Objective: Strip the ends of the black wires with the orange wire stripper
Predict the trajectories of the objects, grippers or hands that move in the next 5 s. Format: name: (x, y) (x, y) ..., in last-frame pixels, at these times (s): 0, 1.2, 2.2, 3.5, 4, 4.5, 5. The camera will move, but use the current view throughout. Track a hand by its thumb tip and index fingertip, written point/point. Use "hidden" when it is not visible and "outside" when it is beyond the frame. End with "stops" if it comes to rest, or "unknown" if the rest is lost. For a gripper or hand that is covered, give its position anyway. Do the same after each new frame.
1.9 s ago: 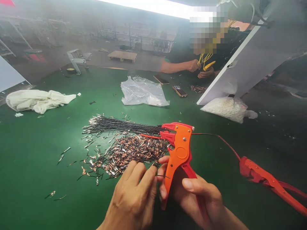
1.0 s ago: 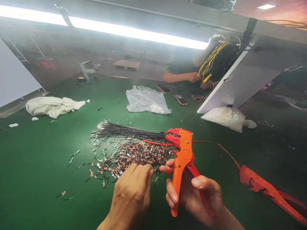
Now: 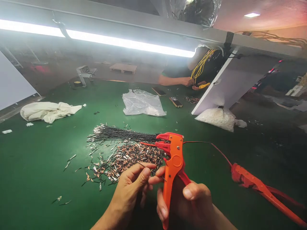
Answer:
orange wire stripper: (176, 162) (167, 174) (164, 187) (165, 187) (166, 187) (167, 183) (168, 178)
short black wire: (143, 165) (132, 162) (132, 163) (120, 160) (122, 160) (123, 160) (130, 161)
left hand: (151, 168)/(155, 170) (136, 161)/(139, 162) (129, 157)/(135, 159) (132, 157)/(133, 165) (133, 157)/(134, 164) (134, 158)/(133, 167) (125, 161)/(126, 154)
right hand: (187, 194)/(160, 174) (182, 210)/(151, 195) (176, 227)/(149, 205) (167, 219)/(157, 214) (169, 222)/(162, 216) (170, 218)/(163, 213) (172, 212)/(164, 207)

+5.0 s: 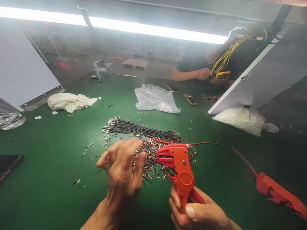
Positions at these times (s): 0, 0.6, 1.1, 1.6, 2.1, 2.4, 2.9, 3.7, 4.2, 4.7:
orange wire stripper: (185, 178) (184, 180) (185, 180) (185, 181) (187, 184) (185, 182) (184, 179) (183, 178) (179, 182) (180, 178)
short black wire: (145, 155) (154, 158) stops
left hand: (140, 154)/(142, 148) (148, 159)/(153, 159) (145, 159)/(154, 159) (144, 160)/(154, 160) (143, 159)/(153, 160) (145, 158)/(151, 159) (145, 158)/(152, 160) (144, 160)/(152, 161) stops
right hand: (190, 215)/(180, 207) (195, 216)/(176, 210) (195, 217)/(175, 213) (194, 216)/(175, 214) (189, 214)/(178, 217) (191, 217)/(181, 216) (190, 214)/(183, 212) (192, 214)/(177, 209) (191, 206)/(163, 205) (187, 200)/(166, 197)

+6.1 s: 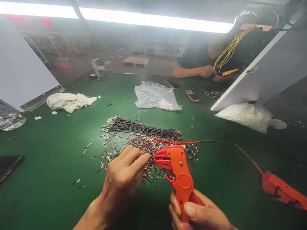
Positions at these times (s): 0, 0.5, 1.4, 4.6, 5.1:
orange wire stripper: (184, 181) (184, 182) (189, 161) hidden hidden
left hand: (142, 159)/(150, 159) (144, 159)/(150, 159) (169, 195)/(178, 197) (136, 157)/(143, 158) (138, 157)/(145, 157)
right hand: (185, 208)/(179, 215) (188, 210)/(181, 213) (192, 172)/(171, 166) unknown

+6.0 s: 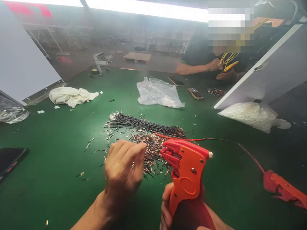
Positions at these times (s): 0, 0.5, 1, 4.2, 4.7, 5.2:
orange wire stripper: (188, 185) (193, 176) (195, 176) (185, 164) (180, 166) (184, 163)
left hand: (142, 150)/(147, 150) (141, 150)/(149, 148) (136, 157)/(149, 154) (143, 146)/(141, 144) (144, 148)/(146, 149) (138, 152)/(139, 161)
right hand: outside/(162, 202) (192, 207)/(171, 188) (211, 206)/(174, 189) (203, 199)/(178, 194) (196, 199)/(170, 190) (192, 190)/(172, 184)

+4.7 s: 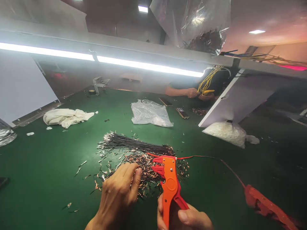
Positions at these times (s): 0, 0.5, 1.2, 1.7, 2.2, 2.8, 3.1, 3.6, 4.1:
orange wire stripper: (171, 185) (174, 182) (174, 180) (178, 181) (175, 193) (173, 189) (172, 192) (172, 203) (173, 205)
left hand: (139, 169)/(141, 169) (133, 173)/(134, 182) (128, 164)/(130, 168) (130, 161)/(134, 159) (131, 170)/(139, 167) (137, 173)/(143, 170) (136, 173)/(142, 169) (139, 176)/(146, 173) (141, 180)/(148, 178)
right hand: (185, 217)/(163, 211) (182, 209)/(164, 205) (182, 204)/(165, 202) (185, 207)/(167, 203) outside/(157, 211) outside/(160, 201) outside/(158, 206) outside/(152, 220) outside/(152, 220)

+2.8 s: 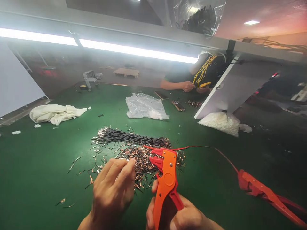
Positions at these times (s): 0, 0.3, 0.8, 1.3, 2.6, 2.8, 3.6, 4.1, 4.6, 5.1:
orange wire stripper: (168, 180) (166, 183) (167, 193) (168, 195) (155, 217) (156, 205) (161, 198) (159, 200) (154, 207) (156, 193)
left hand: (130, 166)/(136, 163) (129, 166)/(135, 162) (132, 169)/(139, 165) (135, 173)/(141, 170) (143, 177)/(149, 174) (153, 189)/(157, 182) (158, 191)/(160, 189) (146, 185)/(155, 178) (136, 174)/(143, 160) (127, 166)/(134, 156)
right hand: outside/(155, 193) (169, 225)/(153, 197) (168, 226)/(148, 212) outside/(149, 212) outside/(154, 198) (165, 184)/(162, 176) (167, 184)/(162, 189) (168, 171)/(159, 165) (158, 220)/(154, 188) (164, 198)/(163, 175)

